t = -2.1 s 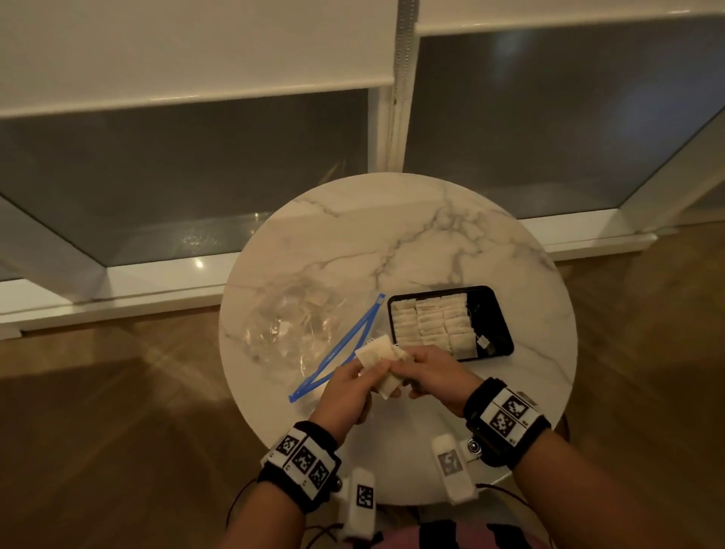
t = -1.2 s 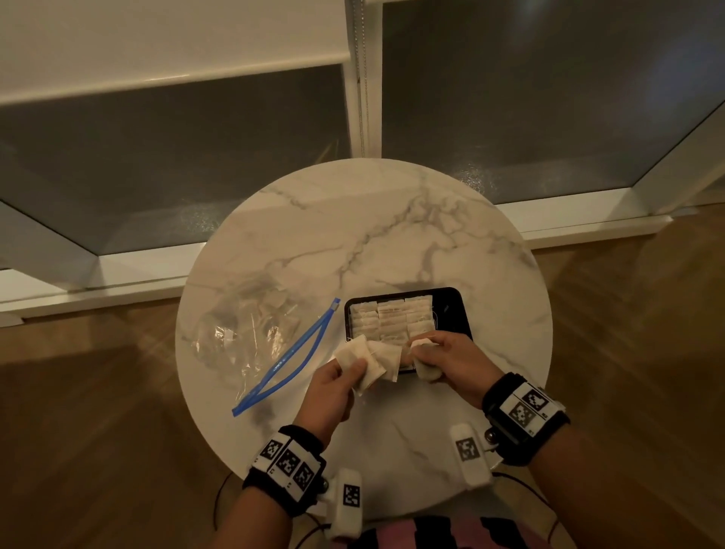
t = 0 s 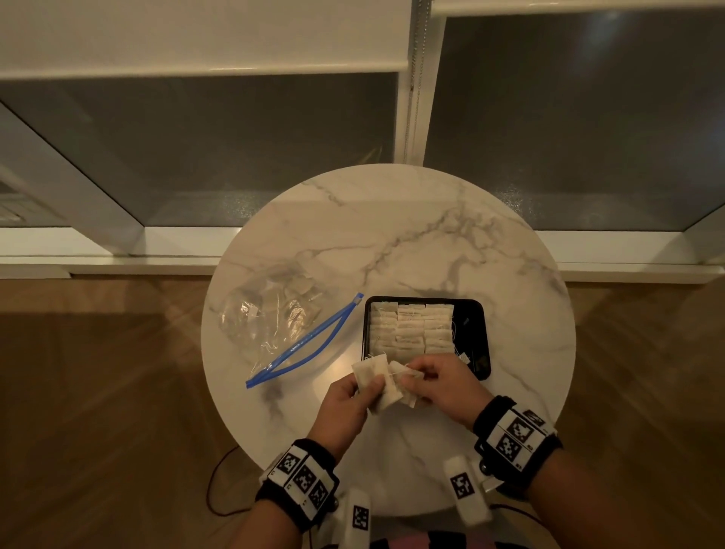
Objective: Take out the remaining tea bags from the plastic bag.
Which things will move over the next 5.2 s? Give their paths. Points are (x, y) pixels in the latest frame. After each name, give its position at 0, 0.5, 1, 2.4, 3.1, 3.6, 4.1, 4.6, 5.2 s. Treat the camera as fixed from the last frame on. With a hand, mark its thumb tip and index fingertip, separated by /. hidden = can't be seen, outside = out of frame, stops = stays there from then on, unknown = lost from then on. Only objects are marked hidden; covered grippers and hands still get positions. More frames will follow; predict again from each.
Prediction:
small bunch of white tea bags: (377, 379) (372, 380) (375, 376) (386, 360) (408, 346) (396, 350) (378, 359) stops
white tea bag: (406, 379) (425, 372) (459, 345) hidden hidden (423, 348) (460, 332) (464, 320) (461, 315)
left hand: (378, 380)/(387, 384) (367, 375)/(380, 387) (370, 369)/(381, 379) (378, 356)/(386, 367) (404, 346)/(410, 363) (402, 348)/(408, 362) (379, 352)/(389, 363) (380, 353)/(388, 359) (380, 354)/(387, 356)
right hand: (401, 379)/(398, 376) (430, 368)/(431, 356) (466, 335)/(462, 334) (419, 335)/(421, 337) (433, 353)/(437, 351) (429, 346)/(431, 340) (465, 321)/(461, 319) (475, 305)/(465, 309) (463, 303)/(462, 301)

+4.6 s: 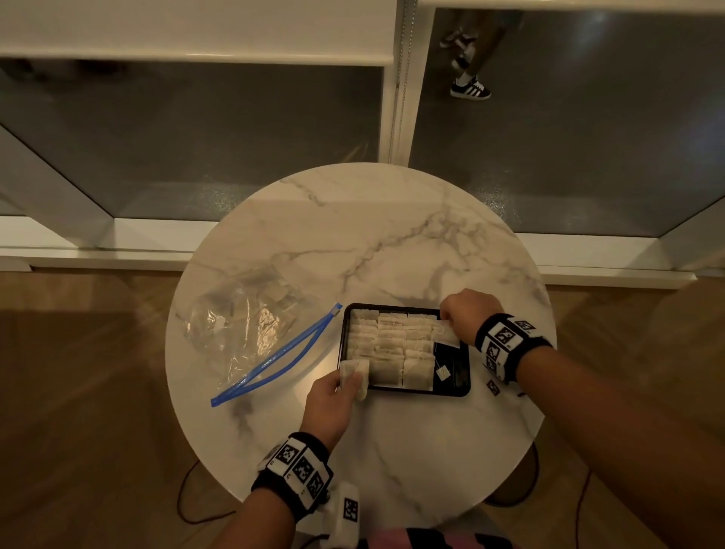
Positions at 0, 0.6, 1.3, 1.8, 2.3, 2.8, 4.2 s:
small bunch of white tea bags: (355, 377) (356, 376) (356, 377) (354, 375) (351, 373) (351, 371) (389, 369)
white tea bag: (445, 333) (442, 327) (442, 327) (438, 324) (440, 316) (434, 318) (437, 310)
left hand: (356, 368)/(365, 375) (356, 369)/(365, 372) (357, 369)/(364, 369) (357, 366)/(365, 370) (353, 365)/(362, 367) (353, 362)/(360, 364) (384, 349)/(401, 361)
right hand: (457, 318)/(447, 320) (444, 315)/(444, 312) (437, 318)/(444, 297) (438, 315)/(442, 316) (457, 316)/(449, 312) (442, 313)/(446, 317) (431, 330)/(434, 330)

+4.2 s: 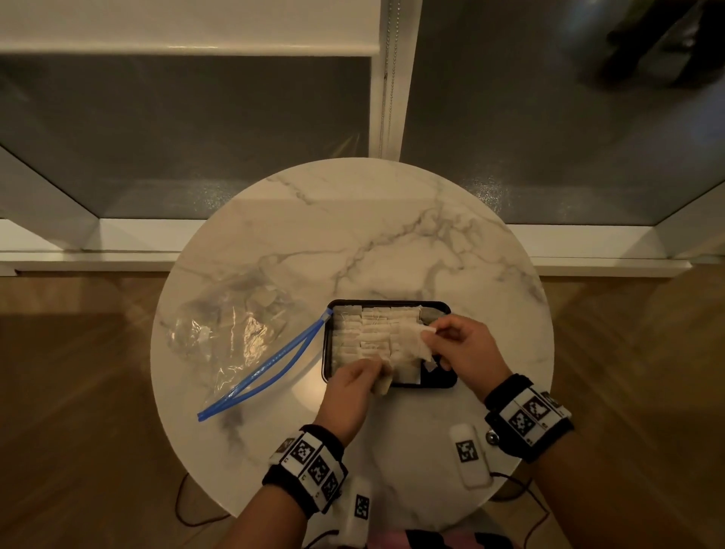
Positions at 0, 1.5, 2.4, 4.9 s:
clear plastic bag with blue zipper: (236, 338) (236, 338) (236, 338) (214, 346)
small bunch of white tea bags: (382, 377) (362, 379) hidden hidden
white tea bag: (415, 342) (429, 321) stops
left hand: (376, 357)/(394, 368) (371, 382)/(371, 371) (283, 394)/(278, 411) (210, 431)/(202, 399)
right hand: (424, 335)/(428, 336) (437, 311)/(440, 312) (305, 388)/(298, 376) (249, 306)/(268, 317)

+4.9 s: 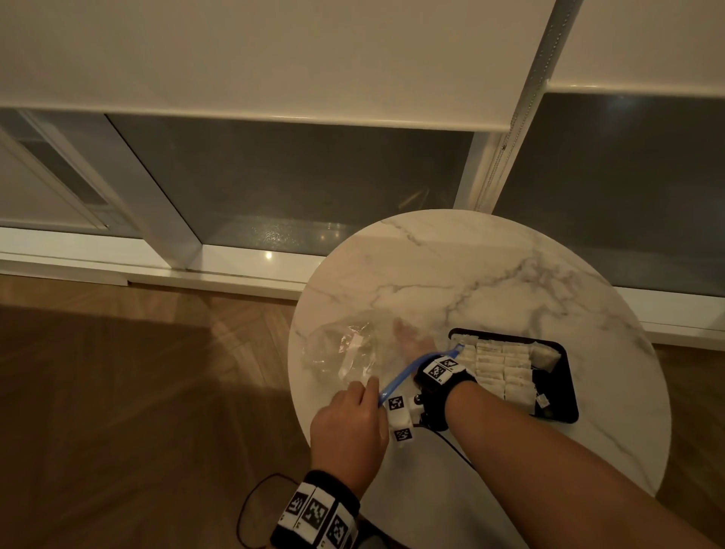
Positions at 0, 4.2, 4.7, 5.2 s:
clear plastic bag with blue zipper: (365, 353) (403, 317) (369, 348) (371, 340)
left hand: (381, 420)/(377, 391) (422, 288)/(420, 297) (348, 313)/(338, 335) (361, 318)/(370, 329)

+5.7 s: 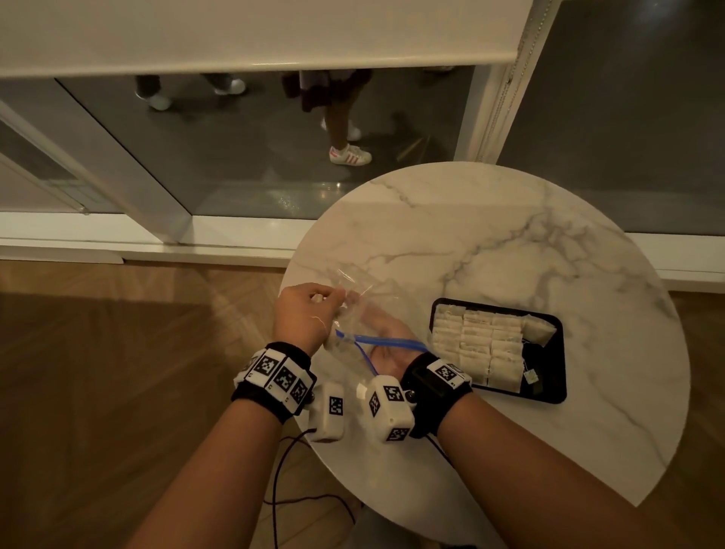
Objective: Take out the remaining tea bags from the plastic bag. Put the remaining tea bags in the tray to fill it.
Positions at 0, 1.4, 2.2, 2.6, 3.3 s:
clear plastic bag with blue zipper: (360, 311) (337, 315) (336, 316) (336, 316) (339, 295)
loose handful of white tea bags: hidden (397, 411) (400, 414) (400, 412) (382, 401)
left hand: (343, 288)/(342, 297) (291, 326)/(289, 324) (309, 357)/(298, 357) (376, 412)/(380, 388) (318, 361)/(323, 320)
right hand: (360, 302)/(343, 298) (399, 385)/(396, 379) (436, 396)/(431, 385) (508, 408)/(510, 402) (381, 391)/(368, 364)

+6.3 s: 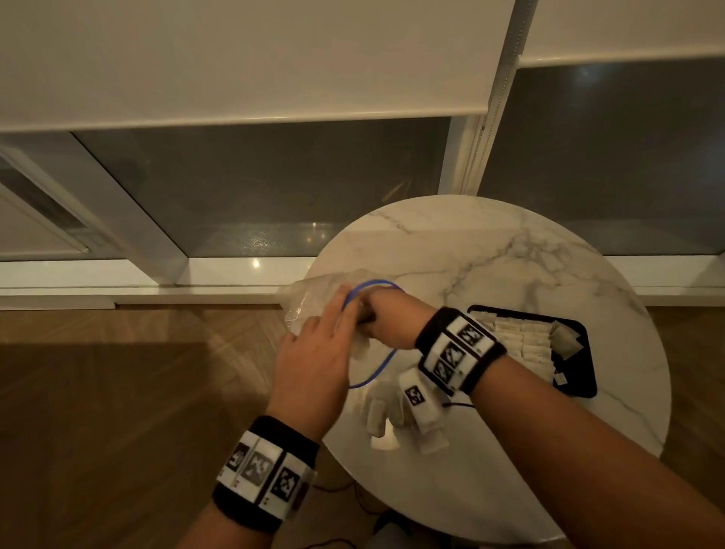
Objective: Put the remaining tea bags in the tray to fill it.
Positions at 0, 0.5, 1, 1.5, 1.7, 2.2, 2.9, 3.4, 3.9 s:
clear plastic bag with blue zipper: (328, 303) (385, 303) (395, 303) stops
loose handful of white tea bags: (391, 408) (391, 408) (419, 409) (391, 401) (391, 401) (391, 401) (391, 401) hidden hidden
white tea bag pouch: hidden (432, 365) (449, 389) (521, 392) (547, 375) (577, 353) (576, 352) (573, 344) (574, 342)
left hand: (328, 360)/(356, 297) (367, 348)/(362, 307) (422, 421)/(422, 399) (490, 384)/(485, 370) (548, 373)/(546, 353) (585, 348)/(585, 350) (579, 351)/(582, 350) (574, 340)/(568, 340) (585, 336)/(570, 339)
right hand: (364, 322)/(358, 321) (435, 365)/(431, 360) (457, 380)/(445, 389) (530, 387)/(528, 382) (553, 379)/(553, 372) (585, 370)/(587, 360) (583, 372)/(588, 365) stops

